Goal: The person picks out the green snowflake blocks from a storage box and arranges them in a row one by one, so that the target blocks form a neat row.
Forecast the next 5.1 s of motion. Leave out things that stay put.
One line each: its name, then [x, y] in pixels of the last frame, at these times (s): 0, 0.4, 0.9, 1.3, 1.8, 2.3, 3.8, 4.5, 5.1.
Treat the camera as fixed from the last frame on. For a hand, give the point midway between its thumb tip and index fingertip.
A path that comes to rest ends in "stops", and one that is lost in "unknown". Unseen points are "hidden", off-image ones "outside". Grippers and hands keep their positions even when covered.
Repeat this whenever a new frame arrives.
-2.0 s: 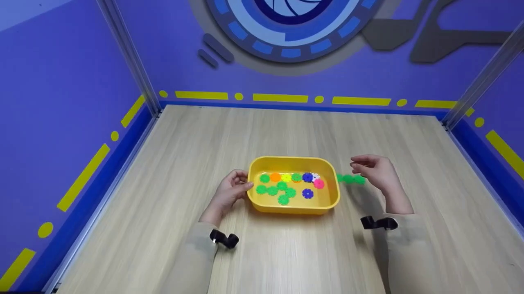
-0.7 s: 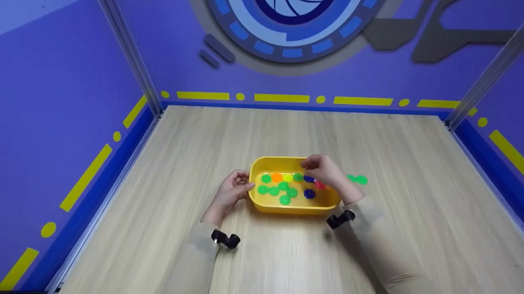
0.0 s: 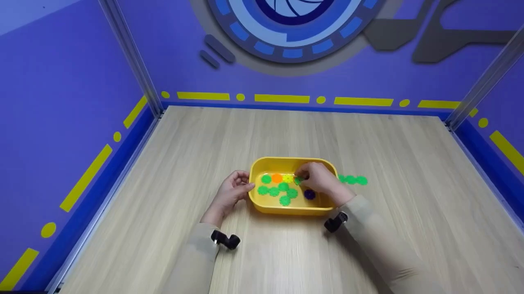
green snowflake block: [298, 180] [299, 184] [301, 186] [302, 185] [311, 179] [318, 176] [362, 166] [371, 169] [374, 177]
right hand: [301, 182] [301, 186] [304, 187] [306, 185] [314, 180] [324, 177] [367, 165] [377, 169] [379, 176]

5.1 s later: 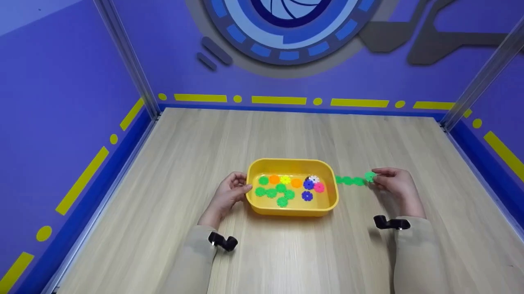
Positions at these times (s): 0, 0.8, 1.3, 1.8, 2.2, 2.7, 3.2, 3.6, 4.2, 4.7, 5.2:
right hand: [375, 177] [375, 180] [376, 179] [378, 178] [377, 174] [369, 168] [357, 166] [346, 167] [322, 174] [302, 183] [292, 191]

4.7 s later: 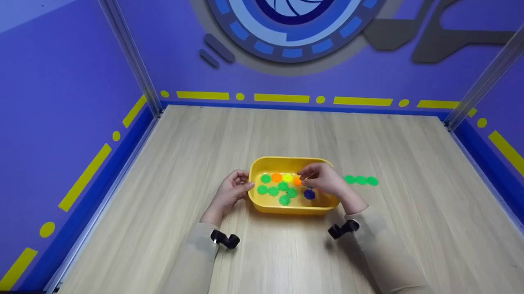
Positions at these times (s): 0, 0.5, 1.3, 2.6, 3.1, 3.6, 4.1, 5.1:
green snowflake block: [292, 193] [292, 193] [294, 192] [309, 185] [314, 181] [326, 175] [337, 172] [372, 166]
right hand: [304, 181] [294, 190] [296, 194] [312, 186] [318, 181] [329, 176] [341, 171] [377, 164]

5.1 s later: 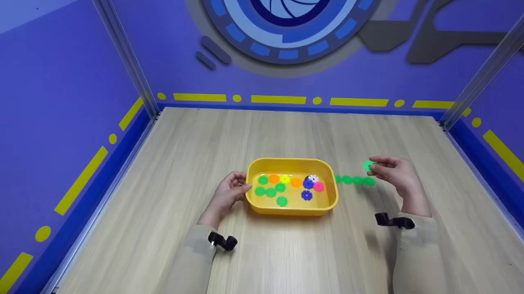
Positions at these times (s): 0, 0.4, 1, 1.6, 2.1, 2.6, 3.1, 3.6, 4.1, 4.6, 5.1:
green snowflake block: [368, 166] [377, 167] [381, 174] [381, 180] stops
right hand: [373, 164] [381, 166] [385, 173] [385, 179] [384, 180] [388, 177] [389, 177] [388, 173] [378, 165] [368, 162] [360, 161]

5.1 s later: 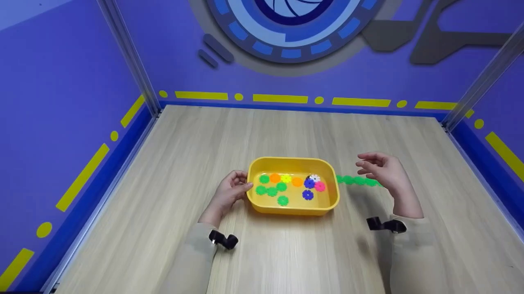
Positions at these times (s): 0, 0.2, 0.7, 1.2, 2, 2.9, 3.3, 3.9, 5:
green snowflake block: [283, 200] [283, 200] [283, 200] [283, 200] [283, 200] [282, 200] [282, 198] [288, 197] [304, 185]
right hand: [362, 161] [357, 162] [340, 165] [322, 171] [294, 186] [283, 202] [284, 202] [289, 201] [306, 188]

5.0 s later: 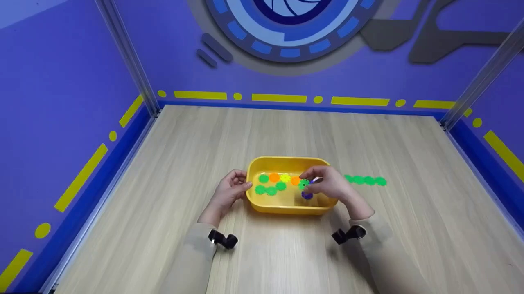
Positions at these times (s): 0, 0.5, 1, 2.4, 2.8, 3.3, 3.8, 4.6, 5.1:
green snowflake block: [304, 185] [317, 178] [331, 172] [376, 164] [387, 167] [392, 173] [394, 178] stops
right hand: [306, 187] [319, 179] [332, 174] [378, 164] [388, 167] [393, 173] [395, 179] [398, 180] [401, 178]

